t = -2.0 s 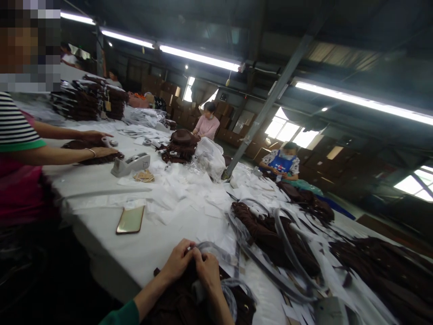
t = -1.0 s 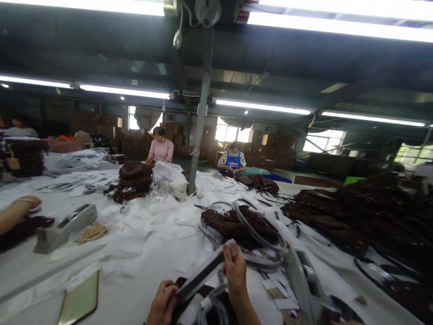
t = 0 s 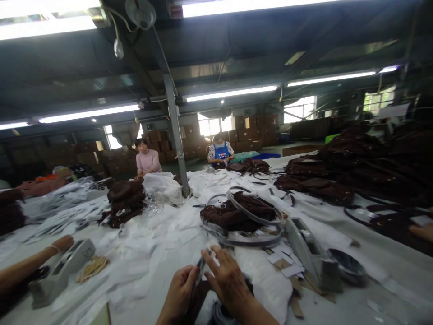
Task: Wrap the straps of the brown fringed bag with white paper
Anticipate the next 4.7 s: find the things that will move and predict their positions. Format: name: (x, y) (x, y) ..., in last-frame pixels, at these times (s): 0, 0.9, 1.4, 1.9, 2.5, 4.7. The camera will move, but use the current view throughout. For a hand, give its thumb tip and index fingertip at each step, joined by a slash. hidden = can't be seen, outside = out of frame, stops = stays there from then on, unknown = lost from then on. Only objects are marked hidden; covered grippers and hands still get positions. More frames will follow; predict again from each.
brown fringed bag with wrapped straps: (205, 302) (204, 308) (202, 311) (205, 298) (203, 310) (213, 318)
left hand: (200, 264)/(195, 282) (191, 262)/(189, 276) (187, 261)/(189, 278) (193, 262)/(193, 275) (188, 259)/(190, 265) (201, 280)/(204, 277)
right hand: (213, 267)/(203, 252) (204, 256)/(200, 249) (194, 273)/(188, 272) unknown

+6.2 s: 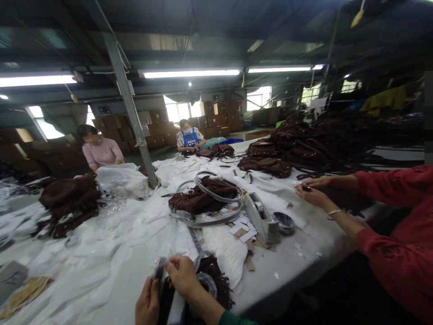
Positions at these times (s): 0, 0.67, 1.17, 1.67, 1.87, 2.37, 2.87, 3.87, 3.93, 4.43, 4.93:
brown fringed bag with wrapped straps: (189, 293) (190, 289) (191, 288) (192, 286) (192, 285) (189, 299) (185, 305) (181, 302) (182, 300) (177, 303) (173, 306)
small cardboard piece: hidden hidden hidden (200, 227) (209, 219) (202, 230) (181, 243) (162, 262) (161, 263) (154, 266) (154, 266)
right hand: (165, 259)/(165, 259) (210, 234)/(210, 228) unknown

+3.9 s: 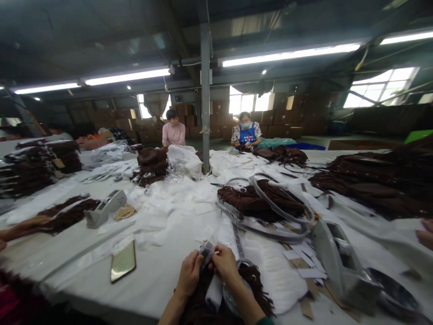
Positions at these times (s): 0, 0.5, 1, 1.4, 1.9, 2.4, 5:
brown fringed bag with wrapped straps: (218, 293) (214, 293) (210, 293) (210, 296) (209, 293) (205, 291) hidden
left hand: (201, 254)/(202, 262) (202, 252)/(202, 262) (200, 254)/(204, 258) (201, 248)/(203, 252) (205, 249)/(208, 253) (199, 245)/(205, 249) unknown
right hand: (208, 251)/(207, 253) (203, 253)/(204, 255) (201, 253)/(199, 250) (202, 250)/(200, 246) (203, 249)/(202, 245) (206, 255)/(207, 246) unknown

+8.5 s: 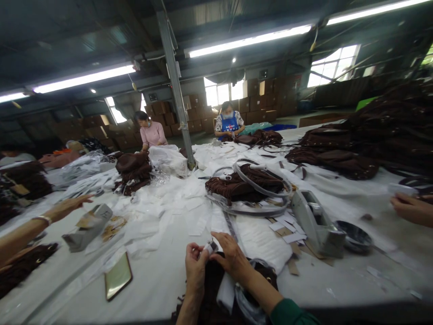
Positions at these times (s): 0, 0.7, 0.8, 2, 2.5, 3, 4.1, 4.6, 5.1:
brown fringed bag with wrapped straps: (225, 292) (240, 286) (240, 285) (233, 288) (225, 298) (225, 300) (226, 297) stops
left hand: (207, 247)/(199, 246) (215, 257)/(207, 255) (215, 257)/(207, 255) (217, 258)/(210, 255) (217, 258)/(213, 254) (215, 260)/(215, 254) (214, 256)/(205, 243) (210, 253)/(199, 247) (209, 250)/(199, 246)
right hand: (211, 255)/(212, 234) (337, 225)/(337, 238) (335, 225)/(335, 237) (341, 264)/(338, 271) (215, 247)/(220, 262) (217, 246)/(226, 263) (220, 250)/(224, 260) (216, 250)/(216, 252) (213, 252)/(216, 261)

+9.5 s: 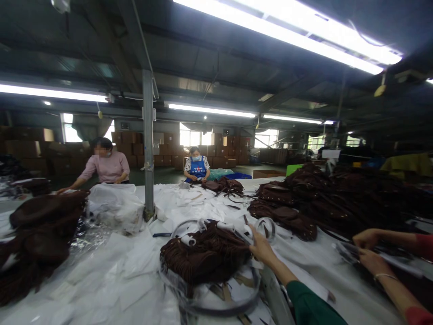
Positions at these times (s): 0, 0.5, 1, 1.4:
brown fringed bag with looped strap: hidden hidden (222, 229) outside

